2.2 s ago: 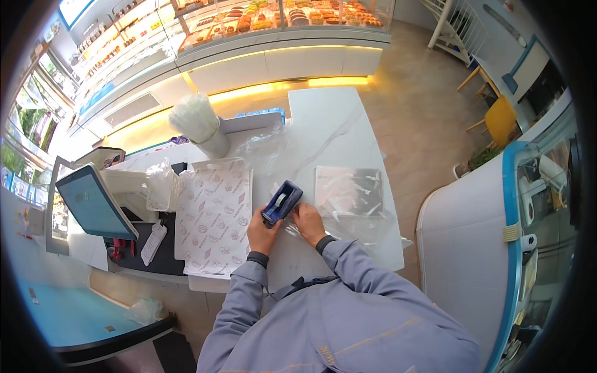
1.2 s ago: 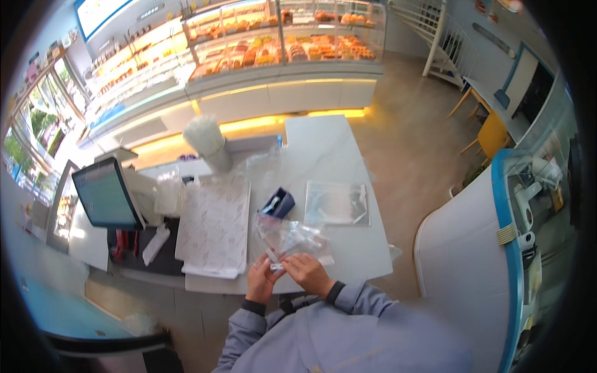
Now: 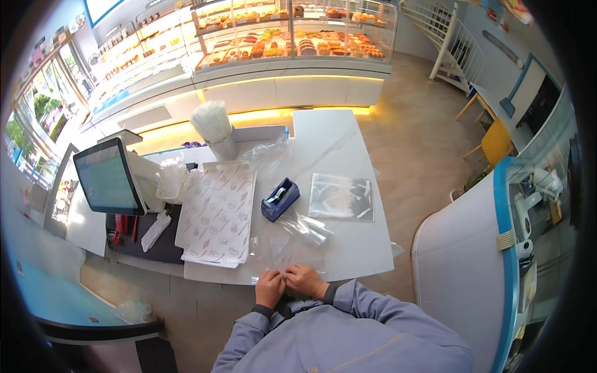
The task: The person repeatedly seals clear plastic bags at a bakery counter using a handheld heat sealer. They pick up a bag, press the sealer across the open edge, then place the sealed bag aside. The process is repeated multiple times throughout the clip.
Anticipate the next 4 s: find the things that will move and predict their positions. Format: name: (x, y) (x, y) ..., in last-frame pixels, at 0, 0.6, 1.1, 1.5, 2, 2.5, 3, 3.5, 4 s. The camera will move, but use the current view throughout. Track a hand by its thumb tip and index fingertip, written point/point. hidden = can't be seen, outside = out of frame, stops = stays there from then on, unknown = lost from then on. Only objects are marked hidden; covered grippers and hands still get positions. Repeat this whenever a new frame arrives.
left hand: (283, 280)/(282, 277) (280, 280)/(280, 277) (255, 281)/(255, 277) (272, 281)/(273, 276) (262, 279)/(263, 275) (260, 275)/(258, 273) (262, 278)/(260, 278) (263, 284)/(260, 282) (262, 283)/(261, 279)
right hand: (287, 281)/(286, 278) (316, 274)/(314, 270) (333, 267)/(329, 263) (305, 273)/(302, 266) (319, 264)/(318, 262) (322, 260)/(322, 258) (323, 263)/(325, 261) stops

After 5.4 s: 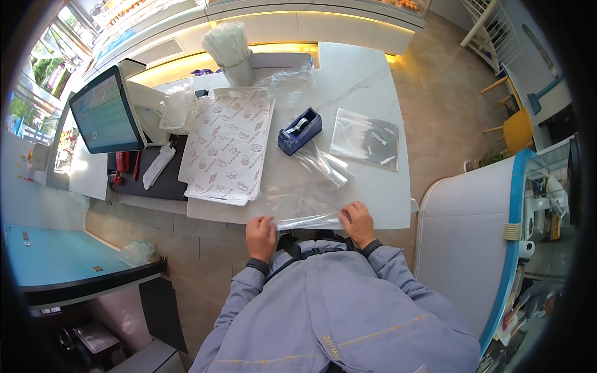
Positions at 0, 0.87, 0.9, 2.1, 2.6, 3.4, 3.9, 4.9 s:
left hand: (274, 227)/(272, 220) (297, 228)/(302, 221) (296, 227)/(302, 221) (277, 222)/(280, 214) (296, 226)/(299, 215) (292, 221)/(296, 218) (289, 217)/(289, 212) (295, 219)/(297, 213)
right hand: (342, 216)/(344, 212) (312, 226)/(310, 222) (314, 225)/(312, 222) (339, 211)/(338, 206) (312, 223)/(308, 214) (336, 213)/(334, 209) (334, 210)/(335, 205) (312, 216)/(311, 211)

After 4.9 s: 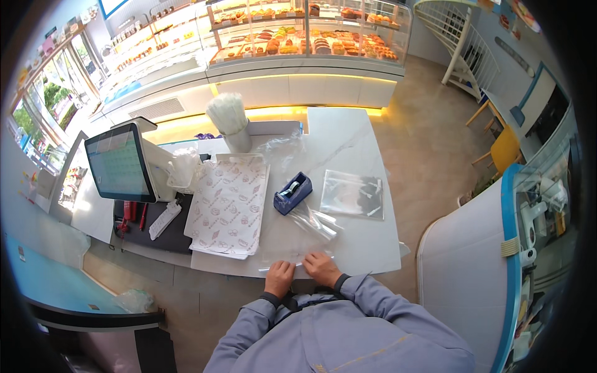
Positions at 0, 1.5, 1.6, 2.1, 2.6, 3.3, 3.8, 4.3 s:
clear plastic bag: (297, 259) (295, 258) (295, 257) (294, 258) (298, 257) (300, 256) (309, 248) (310, 257)
left hand: (292, 271)/(294, 266) (293, 266)/(292, 260) (292, 265)/(292, 260) (287, 263)/(290, 261) (278, 261)/(277, 260) (286, 264)/(286, 257) (298, 266)/(303, 266) (304, 275)/(310, 271)
right hand: (308, 268)/(307, 264) (301, 265)/(300, 259) (300, 263)/(300, 259) (307, 262)/(305, 258) (325, 255)/(324, 252) (319, 258)/(318, 252) (325, 230)/(326, 216) (322, 228)/(320, 214)

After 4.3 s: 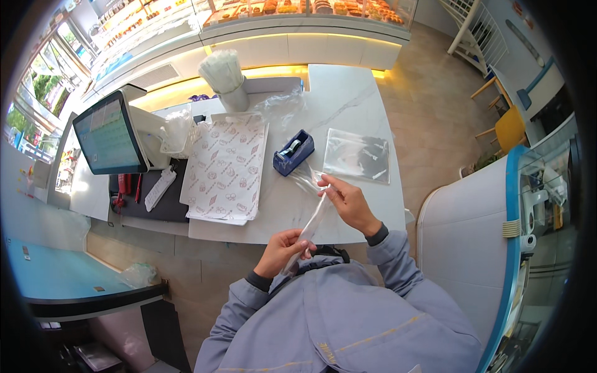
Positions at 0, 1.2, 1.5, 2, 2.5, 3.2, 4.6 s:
clear plastic bag: (312, 222) (300, 172) (298, 174) (310, 181) (307, 173) hidden hidden
bunch of folded clear plastic bags: (308, 181) (308, 181) (308, 181) (308, 181) (308, 181) (316, 183) (328, 185)
stack of flat clear plastic bags: (356, 156) (356, 156) (356, 156) (356, 156) (356, 156) (356, 156) (353, 170)
left hand: (307, 241)/(313, 237) (293, 175)/(274, 154) (286, 167)/(272, 157) (289, 173)/(272, 156) (294, 177)/(280, 160) (321, 210)/(321, 189) (322, 159)/(322, 163)
right hand: (326, 191)/(323, 176) (306, 169)/(307, 171) (307, 174)/(310, 178) (307, 174)/(312, 177) (314, 178)/(317, 171) (355, 182)/(354, 174) (359, 173)/(363, 161)

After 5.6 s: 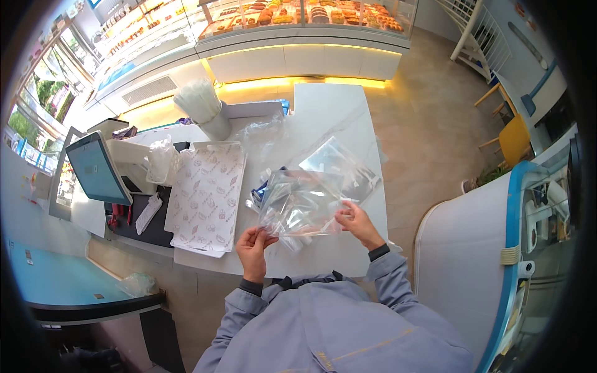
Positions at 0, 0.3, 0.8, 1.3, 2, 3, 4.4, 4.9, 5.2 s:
dark blue tape dispenser: (269, 187) (269, 187) (269, 187) (269, 187) (276, 189) (273, 156) stops
clear plastic bag: (300, 202) (300, 205) (296, 226) (272, 239) (256, 267) (264, 266) (286, 234) stops
clear plastic bag: (306, 202) (305, 205) (304, 221) (342, 184) (327, 167) stops
bunch of folded clear plastic bags: (295, 233) (295, 233) (295, 233) (295, 233) (283, 217) (282, 180) (286, 190) stops
left hand: (261, 232)/(263, 228) (260, 238)/(259, 230) (259, 247)/(262, 241) (239, 263)/(242, 262) (231, 282)/(235, 280) (237, 280)/(240, 276) (260, 253)/(252, 241) (269, 262)/(264, 250) (280, 262)/(280, 255)
right hand: (337, 213)/(338, 206) (340, 217)/(338, 212) (350, 220)/(343, 213) (379, 191)/(379, 186) (278, 233)/(278, 210) (283, 192)/(276, 175) (296, 259)/(288, 250) stops

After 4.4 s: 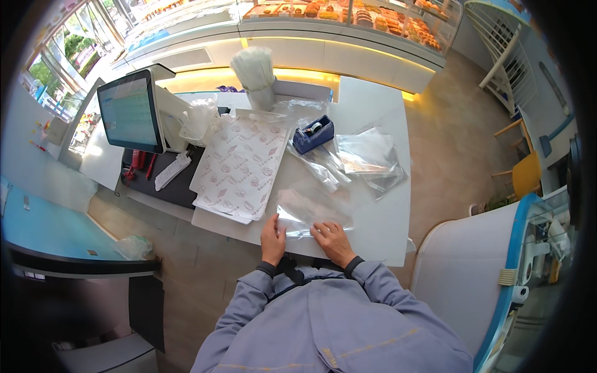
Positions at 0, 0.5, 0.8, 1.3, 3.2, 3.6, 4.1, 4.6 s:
left hand: (283, 229)/(278, 215) (293, 238)/(291, 225) (302, 240)/(304, 233) (298, 241)/(301, 234) (292, 234)/(295, 230) (291, 240)/(294, 233) (289, 231)/(288, 226) (294, 226)/(295, 221)
right hand: (319, 239)/(314, 229) (318, 240)/(313, 229) (321, 239)/(316, 229) (336, 236)/(333, 231) (334, 231)/(333, 226) (336, 235)/(333, 228) (336, 229)/(334, 224) (328, 223)/(329, 220)

